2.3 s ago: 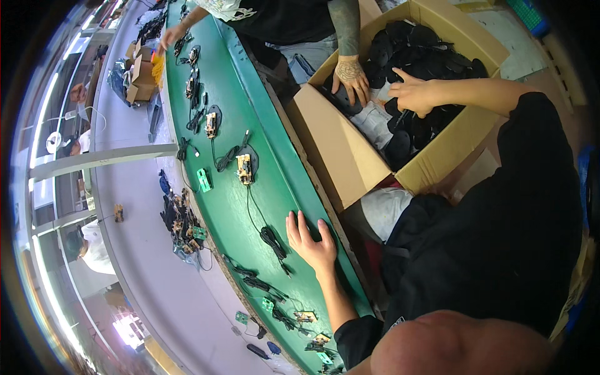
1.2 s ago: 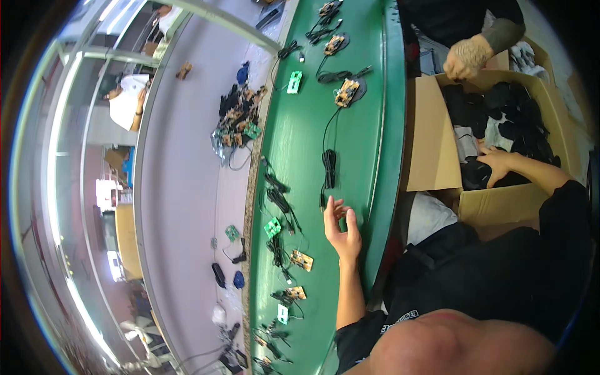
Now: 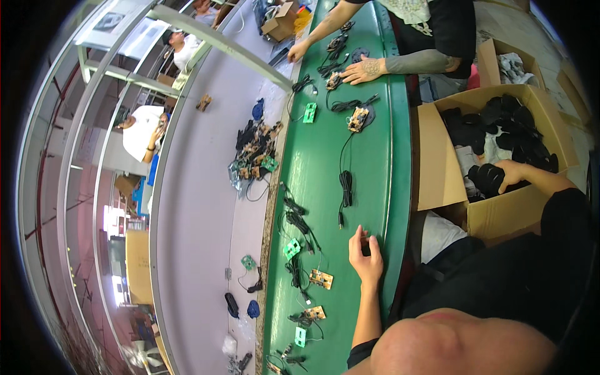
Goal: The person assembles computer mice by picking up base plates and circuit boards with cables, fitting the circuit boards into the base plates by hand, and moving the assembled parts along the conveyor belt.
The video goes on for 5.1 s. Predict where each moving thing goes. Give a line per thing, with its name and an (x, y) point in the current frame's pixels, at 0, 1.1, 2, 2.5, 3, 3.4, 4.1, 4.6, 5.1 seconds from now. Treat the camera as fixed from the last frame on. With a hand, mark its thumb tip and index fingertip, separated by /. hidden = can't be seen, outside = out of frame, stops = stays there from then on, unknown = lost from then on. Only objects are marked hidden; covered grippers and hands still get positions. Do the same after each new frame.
stack of black mouse base plates: (486, 178) (502, 160) (526, 143) (265, 184) (240, 227) (242, 224) (234, 247) stops
black mouse base plate: hidden hidden hidden hidden hidden (234, 219) (316, 303) (350, 306) (341, 307)
left hand: (370, 237)/(359, 225) (376, 231)/(367, 219) (372, 263)/(363, 252) (374, 320)/(358, 313) (373, 330)/(362, 327) (368, 330)/(357, 327) (359, 322)/(336, 319) (365, 304)/(350, 295) (356, 313)/(330, 305)
right hand: (502, 195)/(492, 175) (512, 182)/(510, 146) (531, 166)/(528, 128) (283, 202)/(264, 179) (225, 225)/(231, 211) (230, 214)/(237, 203) (343, 283)/(332, 289) (373, 297)/(357, 294) (341, 257)/(321, 243)

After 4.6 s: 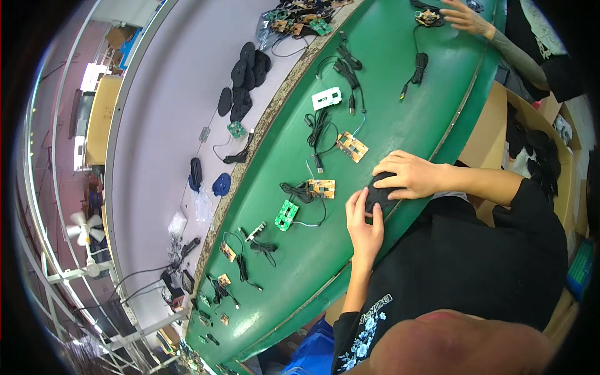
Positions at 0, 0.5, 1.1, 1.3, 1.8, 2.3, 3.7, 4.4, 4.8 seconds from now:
circuit board with USB cable: (326, 97) (326, 97) (326, 97) (326, 97) (326, 97) (326, 97) (326, 97) (326, 97) (324, 66)
small clear plastic lens: hidden hidden hidden hidden hidden hidden (416, 148) (371, 183) (376, 176)
left hand: (379, 204)/(366, 187) (365, 211)/(339, 190) (207, 202)/(202, 199) (215, 192)/(211, 192) (206, 192)/(204, 193) (190, 195)/(186, 192) (354, 205)/(332, 178) (354, 200)/(332, 178) (348, 192)/(329, 174)
right hand: (393, 199)/(379, 187) (381, 136)/(366, 110) (376, 134)/(365, 111) (383, 135)/(371, 113) (365, 129)/(358, 108) (409, 152)/(404, 134) (420, 151)/(421, 146) (375, 179)/(369, 170) (341, 74)/(327, 61)

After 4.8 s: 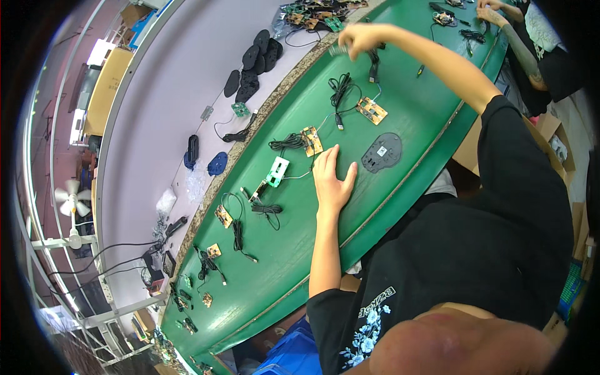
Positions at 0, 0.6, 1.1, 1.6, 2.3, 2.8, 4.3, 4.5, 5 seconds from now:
black mouse base plate: (382, 152) (382, 152) (382, 152) (382, 152) (382, 152) (382, 152) (388, 155) (387, 155) (396, 149)
circuit board with USB cable: (339, 49) (377, 114) (420, 187) (378, 146) (372, 142) (378, 140) (385, 156) (384, 156) (390, 146)
left hand: (353, 165)/(336, 145) (328, 161)/(318, 142) (384, 192)/(385, 185) (361, 173)/(362, 168) (364, 184)/(367, 168) (370, 161)/(370, 156) (374, 168)/(375, 153) (374, 168)/(374, 154) (389, 169)/(378, 152)
right hand: (354, 58)/(341, 47) (380, 170)/(353, 102) (428, 194)/(418, 175) (378, 154)/(368, 145) (366, 153)/(358, 140) (371, 147)/(367, 142) (401, 162)/(392, 152) (400, 162)/(390, 155) (406, 149)/(388, 141)

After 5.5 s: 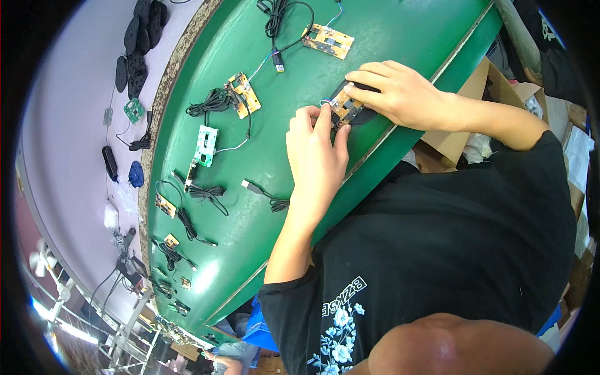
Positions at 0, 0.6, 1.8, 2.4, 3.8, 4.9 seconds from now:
black mouse base plate: (352, 104) (355, 107) (361, 107) (360, 110) (444, 55) (444, 55)
black mouse base plate: hidden hidden hidden hidden (130, 123) (281, 211)
circuit board with USB cable: (345, 105) (348, 106) (353, 108) (351, 112) (438, 49) (438, 49)
left hand: (343, 128)/(327, 107) (342, 130)/(330, 107) (350, 131)/(337, 107) (352, 129)/(336, 108) (141, 117)/(129, 111) (287, 215)/(272, 204)
right hand: (369, 103)/(353, 91) (371, 108)/(357, 97) (374, 105)/(356, 91) (366, 101)/(361, 89) (358, 138)/(353, 123) (123, 168)/(122, 165)

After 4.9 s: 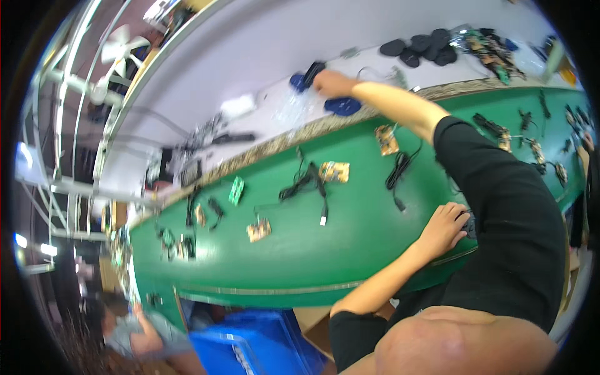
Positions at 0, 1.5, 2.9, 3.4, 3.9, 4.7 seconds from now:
black mouse base plate: (468, 225) (483, 218) (491, 219) stops
circuit board with USB cable: (504, 141) (504, 141) hidden (494, 208) (498, 215) (474, 197)
left hand: (463, 234)/(468, 214) (454, 230)/(457, 205) (469, 194)/(461, 160) (483, 244)/(482, 241) (456, 230)/(458, 224) (454, 219)/(455, 216)
right hand: (321, 94)/(321, 92) (470, 218)/(471, 210) unknown

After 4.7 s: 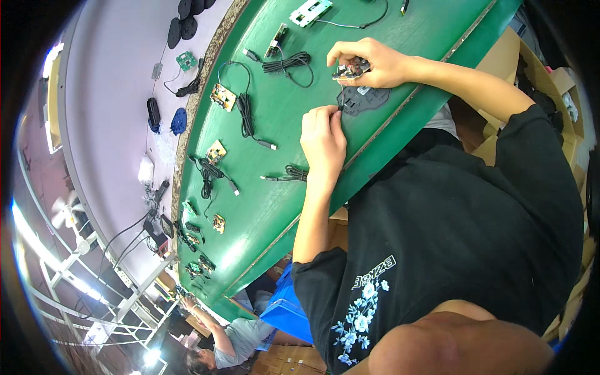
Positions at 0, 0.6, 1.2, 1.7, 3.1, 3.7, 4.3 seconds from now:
black mouse base plate: (364, 96) (364, 96) (364, 96) (364, 96) (379, 88) (379, 85) (376, 92)
circuit board with USB cable: (351, 69) (355, 71) (347, 65) (333, 73) (371, 86) (371, 86) (362, 91)
left hand: (336, 112)/(334, 109) (339, 127)/(341, 109) (346, 101)/(343, 92) (351, 103)/(348, 89) (370, 106)/(356, 90) (372, 106)/(358, 86) (362, 103)/(348, 86)
right hand: (341, 83)/(331, 66) (345, 85)/(334, 68) (345, 73)/(344, 64) (343, 77)/(331, 66) (390, 83)/(373, 70) (384, 81)/(379, 74) (369, 88)/(372, 80)

